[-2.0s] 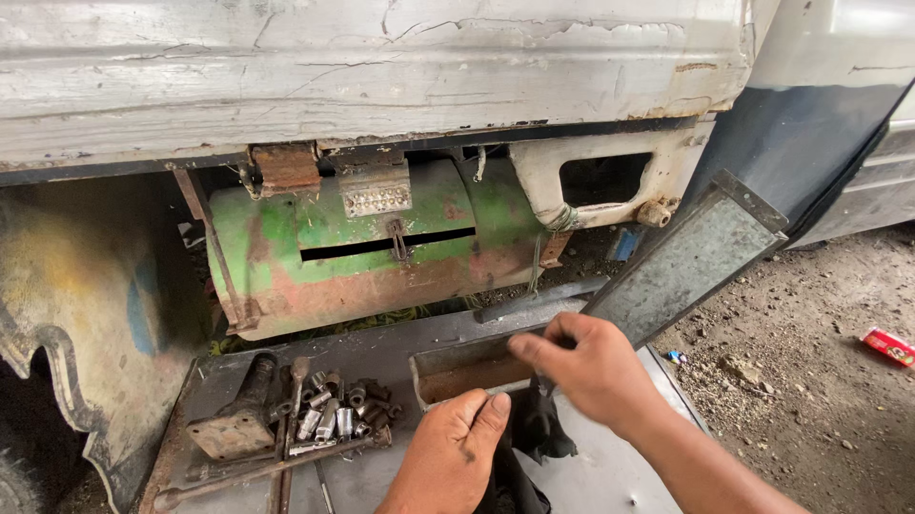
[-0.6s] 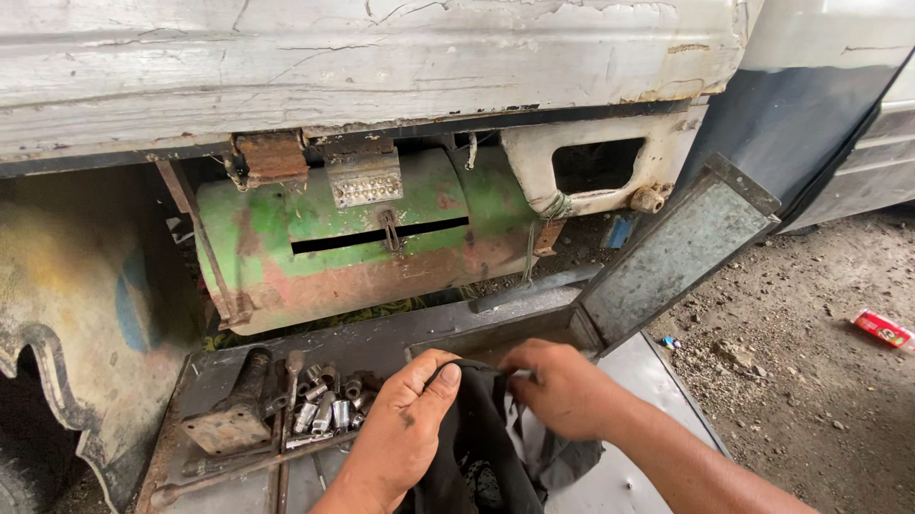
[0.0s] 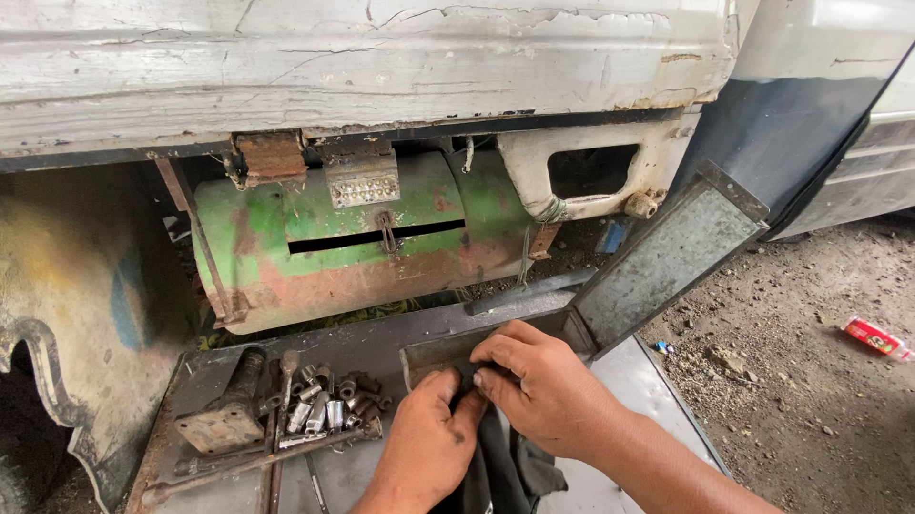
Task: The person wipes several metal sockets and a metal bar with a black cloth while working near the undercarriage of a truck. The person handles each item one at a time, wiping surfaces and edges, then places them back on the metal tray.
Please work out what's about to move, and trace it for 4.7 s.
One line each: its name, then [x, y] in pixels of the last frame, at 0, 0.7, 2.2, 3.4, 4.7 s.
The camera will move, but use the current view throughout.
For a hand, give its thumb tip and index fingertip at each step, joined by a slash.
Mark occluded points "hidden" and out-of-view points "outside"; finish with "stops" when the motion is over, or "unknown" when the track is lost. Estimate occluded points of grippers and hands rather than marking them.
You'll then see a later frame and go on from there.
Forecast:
large black cloth with white print: [493, 471] [543, 496] [427, 492] [438, 488] [464, 486]
small torn black rag: [532, 460] [542, 412] [523, 371] [475, 373] [524, 436]
left hand: [481, 391]/[470, 389] [551, 448]/[504, 482] [490, 419]/[449, 343] [461, 362]/[471, 358] [490, 380]/[493, 369]
right hand: [484, 378]/[481, 364] [522, 352]/[551, 377] [526, 341]/[548, 338] [477, 401]/[468, 342] [505, 322]/[480, 358]

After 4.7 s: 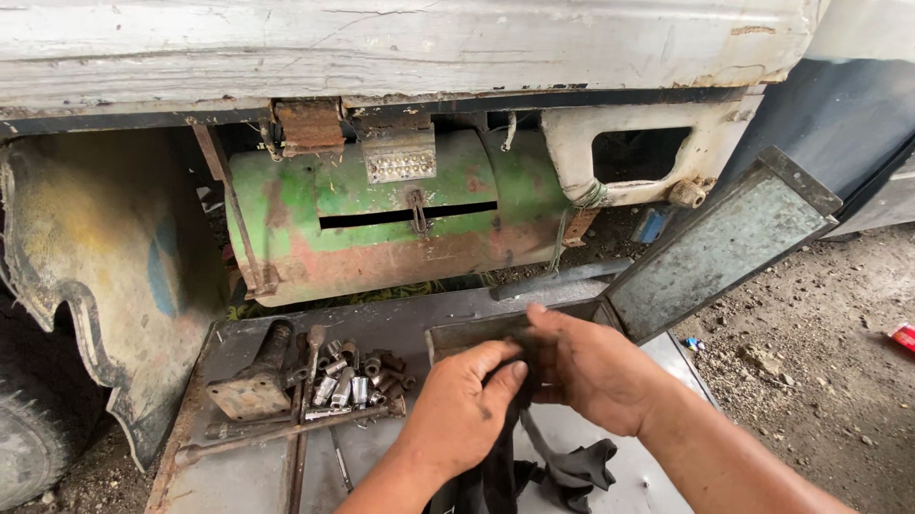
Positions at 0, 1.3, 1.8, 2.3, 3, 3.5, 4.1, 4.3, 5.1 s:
large black cloth with white print: [483, 474] [441, 503] stops
small torn black rag: [550, 428] [673, 385] [572, 303] [480, 402] [470, 353] [480, 350] [335, 364] [280, 366] [257, 406]
left hand: [518, 368]/[520, 357] [452, 393]/[435, 328] [551, 425]/[504, 328] [440, 340]/[460, 365] [397, 340]/[419, 331] [439, 366]/[419, 344] [313, 340]/[319, 340] [257, 364]/[264, 353] [219, 408]/[234, 400]
right hand: [535, 309]/[506, 345] [662, 258]/[663, 275] [631, 253]/[629, 269] [590, 362]/[592, 316] [519, 352]/[502, 336] [514, 337]/[499, 321] [472, 386]/[464, 352] [442, 392]/[439, 367] [407, 423]/[408, 384]

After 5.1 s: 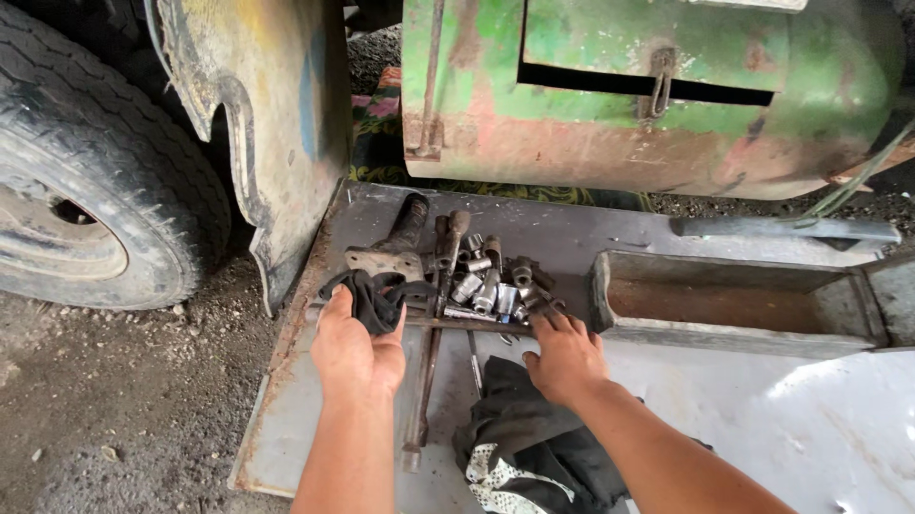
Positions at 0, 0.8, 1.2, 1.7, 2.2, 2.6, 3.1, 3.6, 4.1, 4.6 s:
small torn black rag: [375, 297] [362, 333] [383, 375] [414, 369] [439, 365] [493, 318] [500, 330] [395, 340] [423, 331] [422, 316]
chrome socket: hidden hidden hidden [457, 374] [457, 374] [457, 374] [457, 374] [457, 374] [471, 344] [486, 313]
rusty cross lug wrench: [435, 323] [430, 320] [425, 332] [429, 341] stops
left hand: [335, 288]/[350, 282] [366, 329]/[354, 333] [394, 380]/[379, 381] [422, 372]/[396, 359] [448, 362]/[432, 364] [494, 320]/[484, 321] [504, 332]/[495, 333] [402, 329]/[393, 335] [437, 332]/[425, 332] [434, 314]/[422, 313]
right hand: [529, 361]/[535, 316] [517, 335]/[530, 324] [521, 340]/[529, 323] [529, 354]/[532, 340] [499, 382]/[494, 325] [508, 351]/[504, 288] [515, 358]/[510, 314] [508, 328]/[509, 305] [472, 396]/[458, 377] [476, 309]/[471, 305]

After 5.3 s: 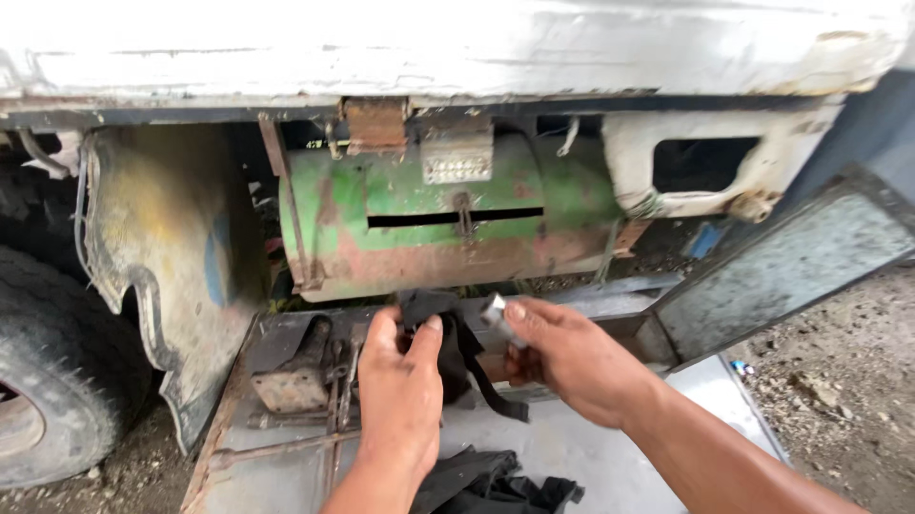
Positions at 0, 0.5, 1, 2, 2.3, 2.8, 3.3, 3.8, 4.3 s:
small torn black rag: [446, 340] [504, 354] [496, 344] [494, 326] [486, 330] [497, 325] [499, 339] [479, 305] [524, 331]
chrome socket: [500, 317] [530, 342] [524, 341] [525, 331] [522, 323] [543, 332] [539, 338] [537, 340] [547, 307]
left hand: [435, 322]/[434, 309] [528, 375]/[523, 345] [506, 350]/[512, 346] [506, 336]/[501, 333] [504, 328]/[497, 334] [514, 340]/[509, 340] [519, 342]/[501, 347] [481, 306]/[495, 300] [541, 349]/[535, 310]
right hand: [515, 304]/[496, 319] [545, 326]/[512, 342] [532, 342]/[517, 341] [540, 311]/[519, 341] [546, 320]/[521, 336] [538, 305]/[514, 361] [552, 309]/[523, 338] [551, 324]/[515, 290] [565, 299]/[564, 304]

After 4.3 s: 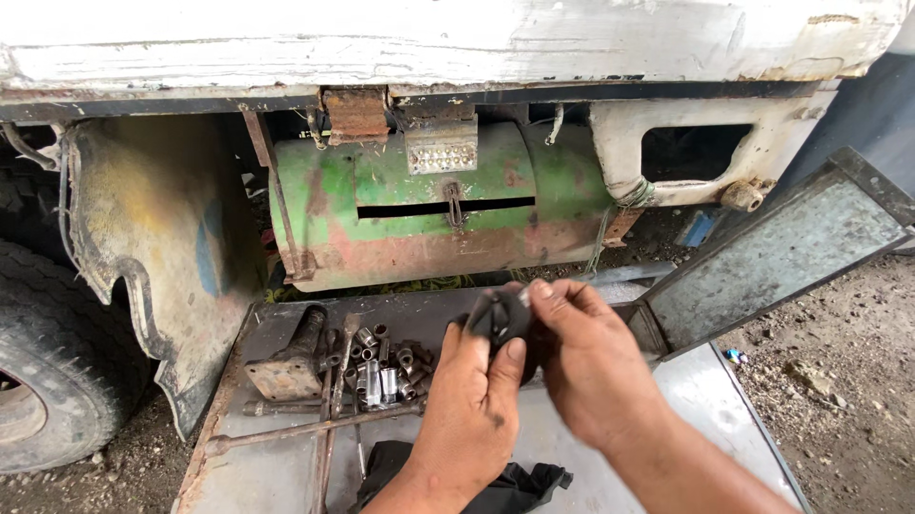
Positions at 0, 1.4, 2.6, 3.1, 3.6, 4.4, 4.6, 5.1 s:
small torn black rag: [500, 323] [483, 318] [463, 349] [483, 316] [422, 303] [492, 323] [480, 324] [495, 345]
chrome socket: [526, 298] hidden [500, 326] [513, 310] [526, 303] [521, 313] [521, 310] [501, 322]
left hand: [516, 340]/[513, 302] [494, 311]/[490, 358] [451, 294]/[463, 332] [479, 292]/[469, 294] [428, 295]/[401, 347] [484, 302]/[507, 299] [448, 296]/[467, 281] [476, 313]/[501, 318]
right hand: [545, 290]/[546, 296] [515, 314]/[522, 333] [514, 336]/[503, 317] [537, 301]/[522, 309] [552, 293]/[539, 305] [536, 301]/[520, 306] [544, 297]/[525, 307] [525, 312]/[507, 318]

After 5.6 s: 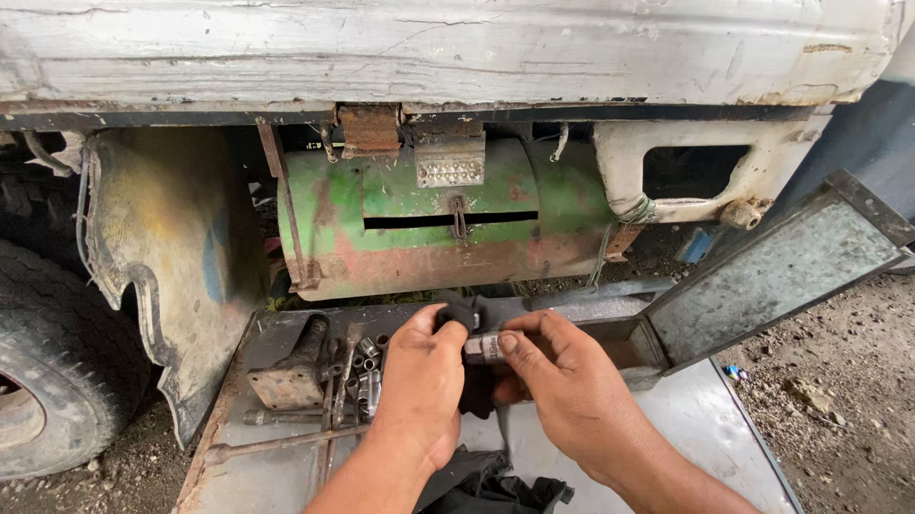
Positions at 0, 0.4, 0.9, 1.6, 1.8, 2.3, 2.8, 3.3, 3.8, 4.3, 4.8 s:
small torn black rag: [472, 350] [487, 350] [500, 324] [505, 304] [495, 328] [466, 297] [481, 395] [489, 401] [492, 399] [487, 407] [475, 385]
chrome socket: [485, 347] [516, 331] [521, 347] [505, 349] [501, 349] [505, 336] [485, 353] [499, 354] [509, 341] [505, 351] [494, 338]
left hand: [465, 318]/[482, 309] [486, 309]/[488, 311] [516, 344]/[500, 333] [522, 353]/[508, 319] [479, 325]/[486, 352] [490, 328]/[470, 331] [454, 313]/[457, 332] [470, 310]/[475, 347] [488, 312]/[474, 350] [478, 315]/[494, 350] [447, 301]/[456, 322]
right hand: [511, 333]/[499, 340] [536, 315]/[518, 327] [537, 317]/[523, 356] [539, 322]/[517, 327] [516, 339]/[503, 351] [520, 311]/[512, 346] [497, 359]/[490, 341] [492, 361]/[487, 343] [518, 339]/[507, 328] [507, 355]/[497, 350] [505, 346]/[495, 335]

